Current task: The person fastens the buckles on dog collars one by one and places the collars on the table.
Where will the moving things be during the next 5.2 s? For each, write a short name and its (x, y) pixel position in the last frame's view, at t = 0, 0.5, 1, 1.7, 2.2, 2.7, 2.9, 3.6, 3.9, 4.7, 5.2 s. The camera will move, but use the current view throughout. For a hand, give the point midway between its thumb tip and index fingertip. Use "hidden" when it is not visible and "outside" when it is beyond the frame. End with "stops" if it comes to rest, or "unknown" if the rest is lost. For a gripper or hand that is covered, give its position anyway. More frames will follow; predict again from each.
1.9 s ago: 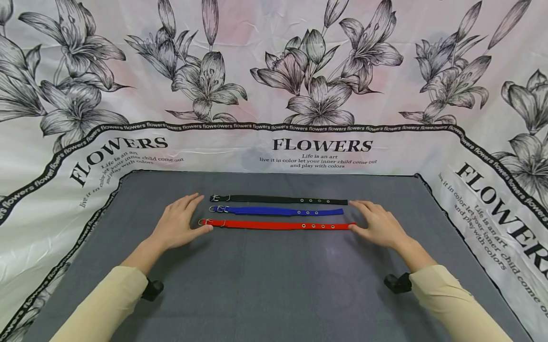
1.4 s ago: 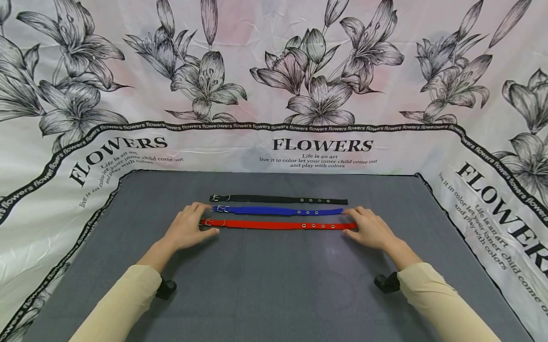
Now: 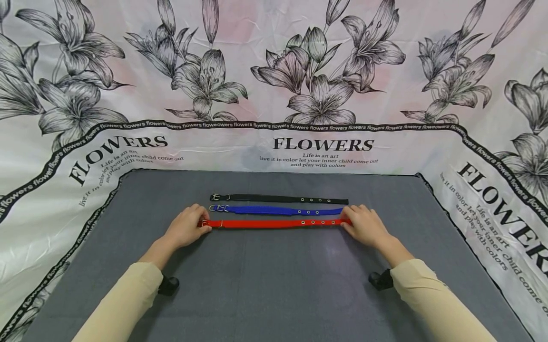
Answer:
red dog collar: (274, 224) (274, 222) (274, 214) (274, 213) (276, 222) (276, 239) (277, 245) (276, 269) (276, 275) (274, 281) (274, 279)
left hand: (215, 225) (214, 222) (213, 215) (216, 197) (226, 192) (238, 192) (246, 191) (261, 201) (267, 206) (277, 214) (279, 215)
right hand: (345, 222) (349, 216) (351, 213) (343, 201) (339, 192) (331, 189) (324, 190) (301, 207) (292, 215) (284, 222) (284, 221)

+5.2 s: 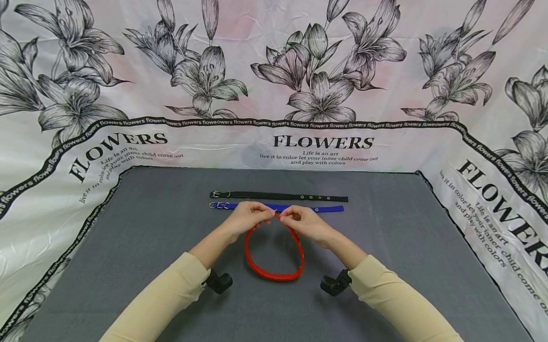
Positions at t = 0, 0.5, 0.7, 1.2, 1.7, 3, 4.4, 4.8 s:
red dog collar: (274, 276) (274, 272) (274, 272) (272, 269) (271, 267) (274, 268) stops

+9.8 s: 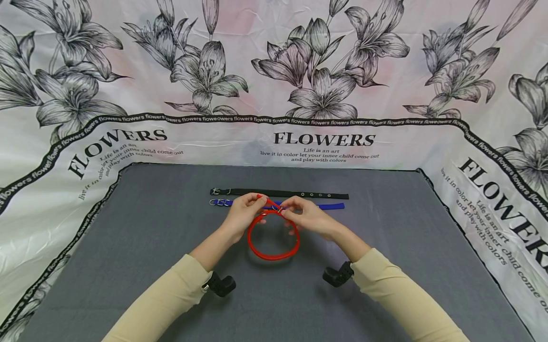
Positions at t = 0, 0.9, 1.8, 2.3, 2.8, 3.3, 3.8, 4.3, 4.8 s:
left hand: (272, 198) (274, 199) (281, 208) (283, 210) (282, 209) (276, 210) (274, 209) (273, 206) (279, 209)

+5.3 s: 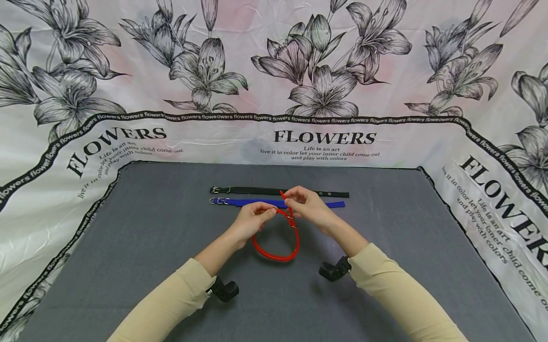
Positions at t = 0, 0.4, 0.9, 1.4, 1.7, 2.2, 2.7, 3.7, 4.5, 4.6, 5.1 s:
red dog collar: (273, 257) (272, 258) (272, 260) (272, 261) (273, 259) (276, 262) (275, 264) (268, 250) (245, 254) (240, 255) (218, 261)
left hand: (281, 209) (282, 208) (283, 210) (281, 209) (280, 208) (283, 210) (282, 211) (263, 204) (237, 215) (232, 217) (213, 224)
right hand: (289, 199) (292, 204) (291, 213) (286, 208) (289, 207) (291, 213) (289, 215) (286, 216) (263, 219) (259, 220) (239, 228)

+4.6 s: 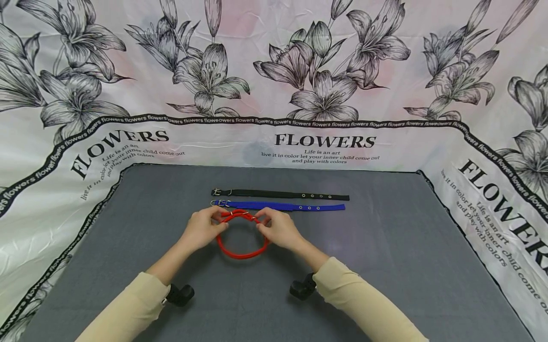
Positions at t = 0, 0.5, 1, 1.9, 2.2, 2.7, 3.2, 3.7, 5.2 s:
red dog collar: (241, 256) (219, 263) (208, 267) stops
left hand: (233, 218) (214, 225) (205, 229) (209, 218) (221, 209) (241, 201) (247, 204) (246, 206) (237, 200)
right hand: (260, 222) (240, 229) (230, 232) (252, 219) (273, 212) (304, 201) (323, 206) (329, 208) (331, 204)

